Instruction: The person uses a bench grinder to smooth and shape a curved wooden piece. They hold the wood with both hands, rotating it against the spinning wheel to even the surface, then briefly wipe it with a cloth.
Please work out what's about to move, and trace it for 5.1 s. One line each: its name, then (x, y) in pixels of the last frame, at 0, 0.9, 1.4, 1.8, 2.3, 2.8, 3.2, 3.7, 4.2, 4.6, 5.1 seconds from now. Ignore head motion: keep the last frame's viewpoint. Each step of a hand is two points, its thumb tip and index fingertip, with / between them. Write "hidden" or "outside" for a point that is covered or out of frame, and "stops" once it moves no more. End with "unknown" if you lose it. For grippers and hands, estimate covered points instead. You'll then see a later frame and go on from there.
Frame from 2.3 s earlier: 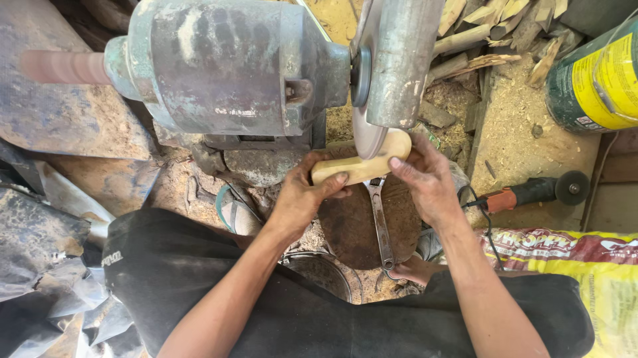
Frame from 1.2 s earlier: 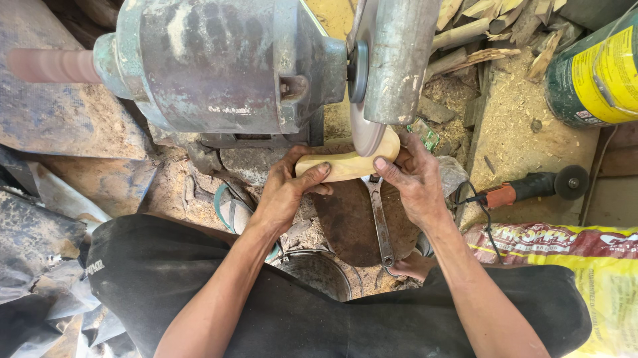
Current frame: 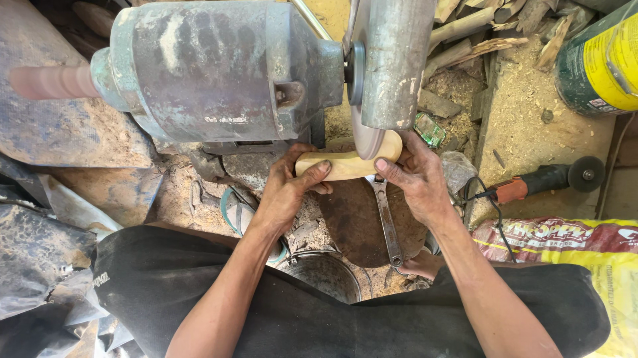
curved wooden handle piece: (349, 165) (368, 198) (378, 170) (373, 164) (372, 163) (370, 168) (391, 209) (385, 213) (384, 188) (383, 179) (382, 174)
left hand: (326, 164)/(324, 153) (352, 197)/(355, 168) (366, 193)/(367, 182) (362, 171)/(365, 163) (359, 166)/(364, 156) (355, 177)/(358, 169) (359, 205)/(363, 176) (370, 201)/(371, 189) (369, 211)/(386, 213) (384, 220)/(368, 196) (379, 208)/(385, 197)
right hand: (378, 165)/(382, 135) (392, 193)/(373, 184) (391, 168)/(380, 149) (389, 154)/(379, 133) (388, 148)/(378, 131) (382, 163)/(379, 139) (400, 190)/(384, 190) (389, 204)/(384, 162) (413, 164)/(398, 140) (397, 179)/(397, 142) (391, 168)/(397, 128)

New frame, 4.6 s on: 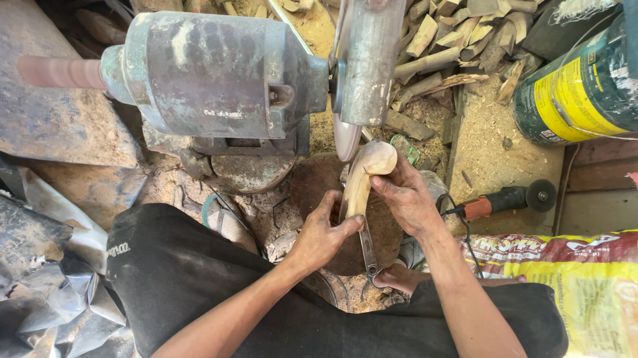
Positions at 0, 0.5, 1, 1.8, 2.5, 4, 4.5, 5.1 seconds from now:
curved wooden handle piece: (361, 181) (361, 176) (363, 160) (354, 152) (354, 148) (347, 153) (341, 159) (343, 158)
left hand: (362, 219)/(347, 197) (358, 207)/(362, 198) (358, 196)/(360, 185) (351, 171)/(356, 172) (352, 171)/(356, 171) (336, 175)/(343, 179) (330, 180)/(338, 184) (328, 188)/(334, 189)
right hand: (375, 181)/(374, 148) (369, 170)/(375, 135) (369, 155)/(382, 116) (362, 130)/(370, 96) (362, 134)/(374, 97) (354, 144)/(365, 115) (348, 152)/(361, 121) (348, 159)/(361, 130)

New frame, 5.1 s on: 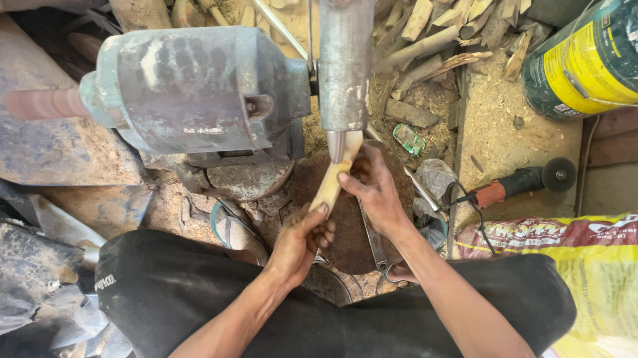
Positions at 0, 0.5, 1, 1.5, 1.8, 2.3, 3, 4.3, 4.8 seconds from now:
curved wooden handle piece: (336, 176) (360, 220) (368, 190) (363, 175) (360, 170) (353, 175) (356, 177) (348, 187) (353, 178)
left hand: (322, 208)/(330, 207) (332, 215)/(326, 191) (352, 218)/(349, 201) (349, 190)/(350, 179) (342, 179)/(346, 170) (332, 183)/(343, 176) (335, 197)/(348, 191) (366, 237)/(355, 206) (370, 217)/(358, 189)
right hand: (340, 177)/(353, 145) (372, 223)/(365, 211) (376, 191)/(368, 168) (383, 153)/(370, 137) (380, 142)/(369, 125) (365, 154)/(358, 131) (367, 169)/(361, 140) (352, 182)/(347, 142) (358, 149)/(355, 123)

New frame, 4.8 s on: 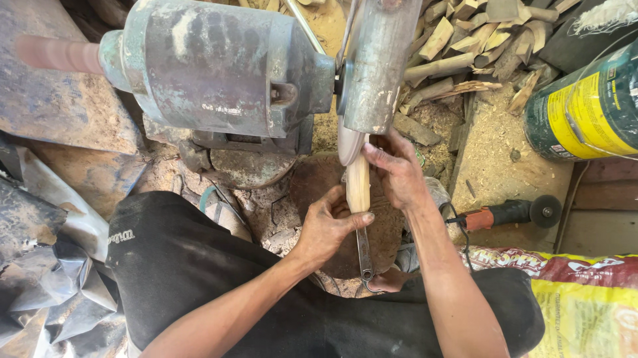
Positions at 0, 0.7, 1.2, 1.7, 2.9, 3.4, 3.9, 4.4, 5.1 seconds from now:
curved wooden handle piece: (358, 177) (365, 160) (368, 165) (360, 175) (381, 167) (386, 201) (369, 178) (371, 176) (369, 189)
left hand: (371, 219)/(360, 189) (371, 182)/(352, 164) (377, 207)/(361, 177) (371, 214)/(363, 193) (368, 191)/(366, 179) (357, 202)/(367, 172) (365, 199)/(352, 174) (378, 204)/(367, 179) (377, 212)/(375, 198)
right hand: (368, 149)/(367, 122) (382, 120)/(377, 100) (383, 130)/(387, 109) (369, 136)/(357, 140) (391, 121)/(382, 118) (375, 171)/(358, 189) (394, 174)/(379, 158) (388, 170)/(379, 151) (382, 161)/(378, 146)

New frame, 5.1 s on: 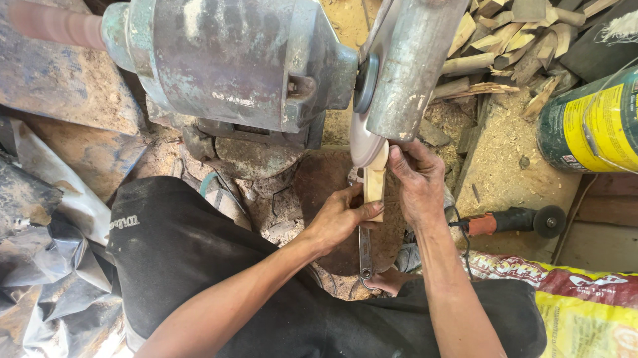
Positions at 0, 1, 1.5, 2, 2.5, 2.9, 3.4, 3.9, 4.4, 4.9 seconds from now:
curved wooden handle piece: (375, 181) (368, 187) (365, 187) (369, 175) (367, 172) (364, 178) (367, 178) (365, 174) (363, 198) (362, 177)
left hand: (380, 205)/(378, 192) (368, 204)/(368, 217) (360, 192)/(357, 217) (368, 205)/(336, 174) (344, 203)/(329, 180) (338, 188)/(340, 190) (337, 198)/(337, 169) (341, 193)/(336, 158) (350, 222)/(374, 230) (333, 192)/(330, 162)
right hand: (392, 153)/(388, 137) (392, 154)/(391, 142) (394, 155)/(393, 149) (411, 159)/(398, 152) (416, 167)/(401, 157) (410, 174)/(397, 150) (394, 180)/(400, 150) (393, 191)/(390, 149) (394, 183)/(391, 159) (398, 180)/(386, 154)

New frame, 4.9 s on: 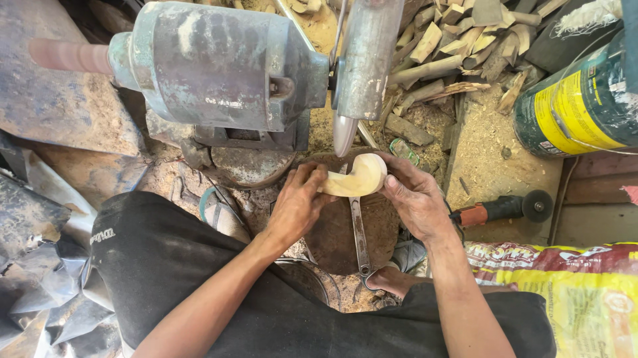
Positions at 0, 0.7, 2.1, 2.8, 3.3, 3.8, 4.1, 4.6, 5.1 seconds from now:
curved wooden handle piece: (356, 180) (355, 173) (359, 167) (357, 167) (360, 169) (364, 170) (368, 171) (371, 179) (371, 187)
left hand: (329, 198)/(325, 169) (323, 184)/(323, 152) (343, 181)/(341, 151) (346, 181)/(343, 151) (348, 183)/(350, 153) (366, 192)/(361, 164) (372, 200)/(367, 171) (381, 209)/(378, 188) (379, 210)/(384, 199)
right hand: (389, 180)/(376, 156) (389, 182)/(381, 155) (377, 170)/(379, 141) (376, 170)/(373, 141) (376, 170)/(374, 142) (381, 166)/(377, 143) (382, 163)/(378, 143) (380, 159)/(376, 140) (378, 155)/(375, 137)

